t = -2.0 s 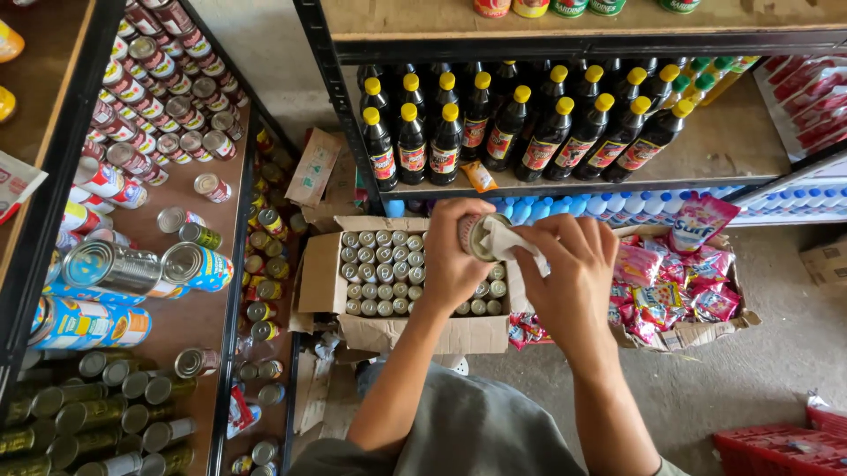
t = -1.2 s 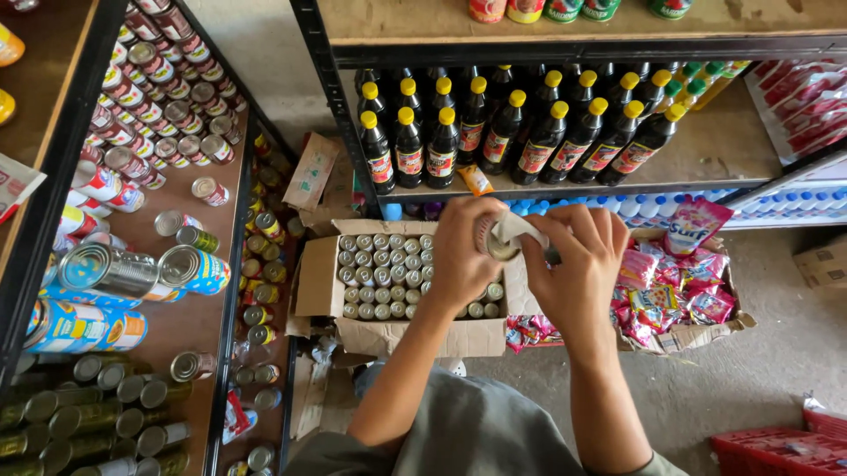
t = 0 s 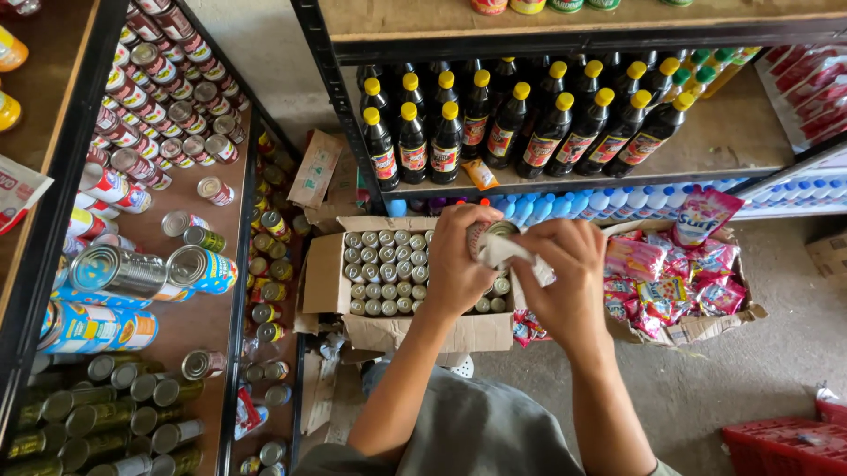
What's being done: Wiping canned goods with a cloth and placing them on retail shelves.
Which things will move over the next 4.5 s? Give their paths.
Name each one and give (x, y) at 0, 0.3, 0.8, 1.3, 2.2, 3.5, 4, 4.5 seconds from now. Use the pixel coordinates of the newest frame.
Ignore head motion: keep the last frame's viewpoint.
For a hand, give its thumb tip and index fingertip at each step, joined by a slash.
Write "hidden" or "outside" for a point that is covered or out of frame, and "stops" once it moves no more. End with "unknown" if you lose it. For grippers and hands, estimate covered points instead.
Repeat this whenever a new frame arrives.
white-labelled tuna can: (491, 241) (502, 245) (484, 213) (487, 224) stops
small white wiping cloth: (511, 255) (524, 245) (539, 224) (506, 227) (520, 253) (522, 246) (519, 250) (516, 253)
left hand: (516, 242)/(495, 218) (527, 245)/(506, 217) (492, 202)/(479, 189) (471, 199)/(485, 209) (463, 197)/(468, 209) stops
right hand: (513, 253)/(510, 243) (529, 250)/(526, 236) (550, 230)/(547, 213) (516, 233)/(506, 220) (496, 238)/(496, 233) (503, 233)/(500, 229) (482, 241)/(479, 245) (495, 232)/(489, 237)

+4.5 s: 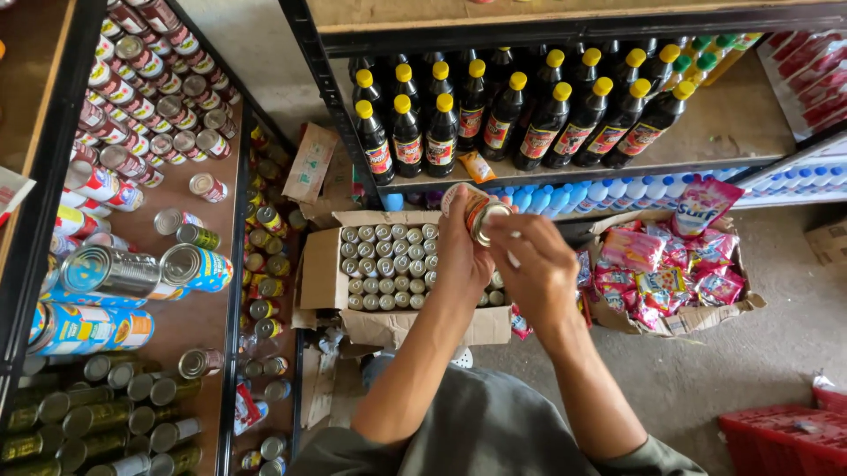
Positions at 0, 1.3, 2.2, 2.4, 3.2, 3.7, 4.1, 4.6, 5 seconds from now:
white-labelled tuna can: (479, 216) (472, 221) (469, 223) (481, 229) (468, 231) (467, 223) (451, 191) (472, 208) (453, 165)
small white wiping cloth: (512, 251) (507, 243) (502, 270) (504, 264) (497, 262) (468, 247) (506, 263) (498, 185) (476, 166)
left hand: (464, 189)/(462, 201) (463, 193)/(468, 202) (451, 191)/(461, 201) (464, 203)/(476, 207) (456, 200)/(470, 204) (452, 195)/(474, 200) (452, 171)/(442, 169) (478, 184)/(481, 192) (460, 144)/(464, 135)
right hand: (491, 230)/(485, 235) (489, 228)/(485, 233) (476, 254)/(471, 254) (481, 241)/(474, 245) (475, 239)/(471, 243) (465, 256)/(455, 261) (478, 253)/(475, 253) (489, 197)/(497, 197) (478, 173)/(480, 174)

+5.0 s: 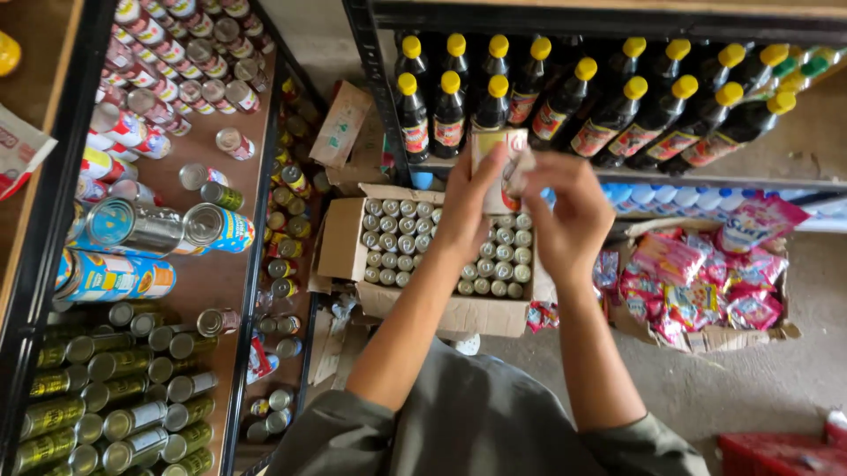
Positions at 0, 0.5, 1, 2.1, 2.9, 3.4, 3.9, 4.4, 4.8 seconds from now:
white-labelled tuna can: (499, 169) outside outside outside outside outside hidden hidden hidden
small white wiping cloth: (523, 172) outside outside outside outside outside (514, 143) (586, 301) (601, 351)
left hand: (508, 144)/(511, 131) outside outside outside outside outside (510, 152)/(516, 126) (558, 296)/(561, 281) (532, 312)/(534, 299)
right hand: (524, 179)/(526, 182) outside outside (462, 5)/(460, 9) (470, 7)/(467, 12) (470, 4)/(477, 15) (511, 145)/(517, 128) (578, 306)/(588, 293) (588, 353)/(601, 345)

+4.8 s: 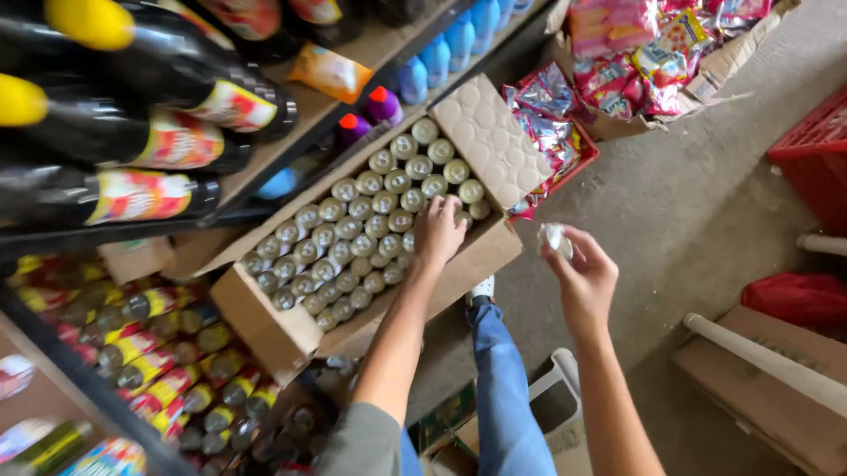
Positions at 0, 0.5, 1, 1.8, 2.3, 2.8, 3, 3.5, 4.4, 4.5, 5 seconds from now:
small white wiping cloth: (555, 239) (535, 286) (519, 255) outside outside outside outside outside outside outside outside
white-labelled tuna can: hidden hidden (451, 262) outside outside (200, 384) (169, 446) outside outside outside outside
left hand: (464, 222)/(458, 206) (468, 219)/(449, 190) (448, 259)/(437, 207) outside/(2, 470) outside/(55, 378) (86, 409)/(182, 302) (73, 459)/(138, 374) outside/(114, 383) outside/(96, 356) outside/(117, 390) outside/(126, 387)
right hand: (541, 250)/(553, 231) (525, 293)/(533, 279) (514, 270)/(524, 248) outside outside outside outside outside outside outside outside

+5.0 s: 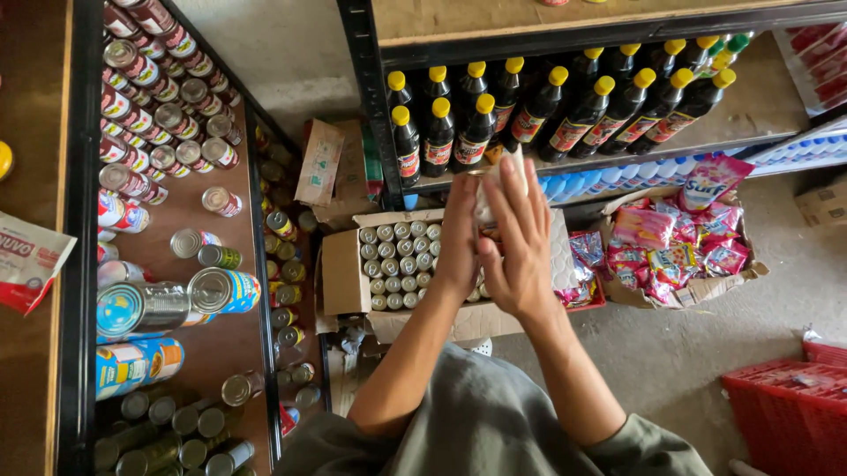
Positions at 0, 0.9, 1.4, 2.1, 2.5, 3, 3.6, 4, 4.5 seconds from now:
small white wiping cloth: (506, 178) (489, 219) (499, 225) (479, 223) (493, 192) (481, 216) (484, 217) (486, 184) (478, 212)
white-labelled tuna can: (487, 205) (475, 201) (479, 211) (469, 208) (476, 206) (465, 198) (467, 197) (473, 207) (465, 196)
left hand: (478, 186)/(492, 165) (457, 172)/(480, 161) (458, 187)/(482, 179) (446, 180)/(478, 180) (469, 183)/(481, 177) (453, 169)/(450, 169) (448, 170)/(456, 152) (465, 188)/(482, 183) (443, 176)/(456, 160)
right hand: (480, 246)/(484, 179) (468, 285)/(471, 226) (468, 295)/(470, 241) (453, 289)/(455, 236) (466, 249)/(474, 189) (456, 283)/(458, 229) (454, 288)/(458, 230) (465, 242)/(474, 179) (453, 279)/(454, 224)

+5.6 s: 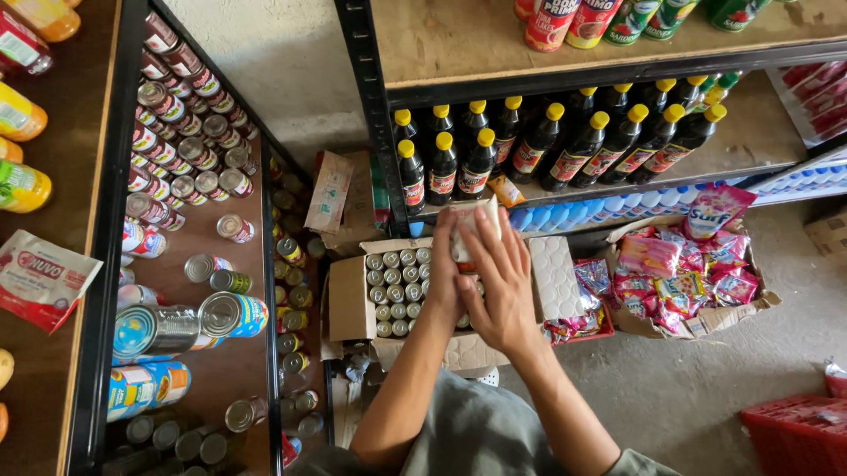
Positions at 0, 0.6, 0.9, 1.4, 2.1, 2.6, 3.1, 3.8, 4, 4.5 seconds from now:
small white wiping cloth: (476, 222) (489, 228) (504, 248) (529, 269) (520, 256) (489, 244) (472, 245) (478, 249) (478, 230) (482, 239)
white-labelled tuna can: (468, 241) (477, 248) (484, 233) (500, 247) (500, 240) (470, 230) (469, 233) (465, 228) (469, 240) (476, 229)
left hand: (455, 208)/(482, 210) (464, 216)/(488, 216) (461, 211)/(488, 212) (483, 231)/(481, 220) (483, 227)/(485, 215) (441, 214)/(451, 198) (453, 209)/(476, 194) (452, 210)/(473, 202) (473, 205)/(496, 200) (460, 208)/(467, 208)
right hand: (459, 278)/(460, 227) (473, 284)/(473, 228) (480, 306)/(480, 257) (513, 327)/(506, 279) (501, 317)/(496, 268) (465, 307)/(464, 257) (463, 293)/(462, 236) (451, 310)/(454, 259) (463, 277)/(468, 226) (466, 290)/(468, 242)

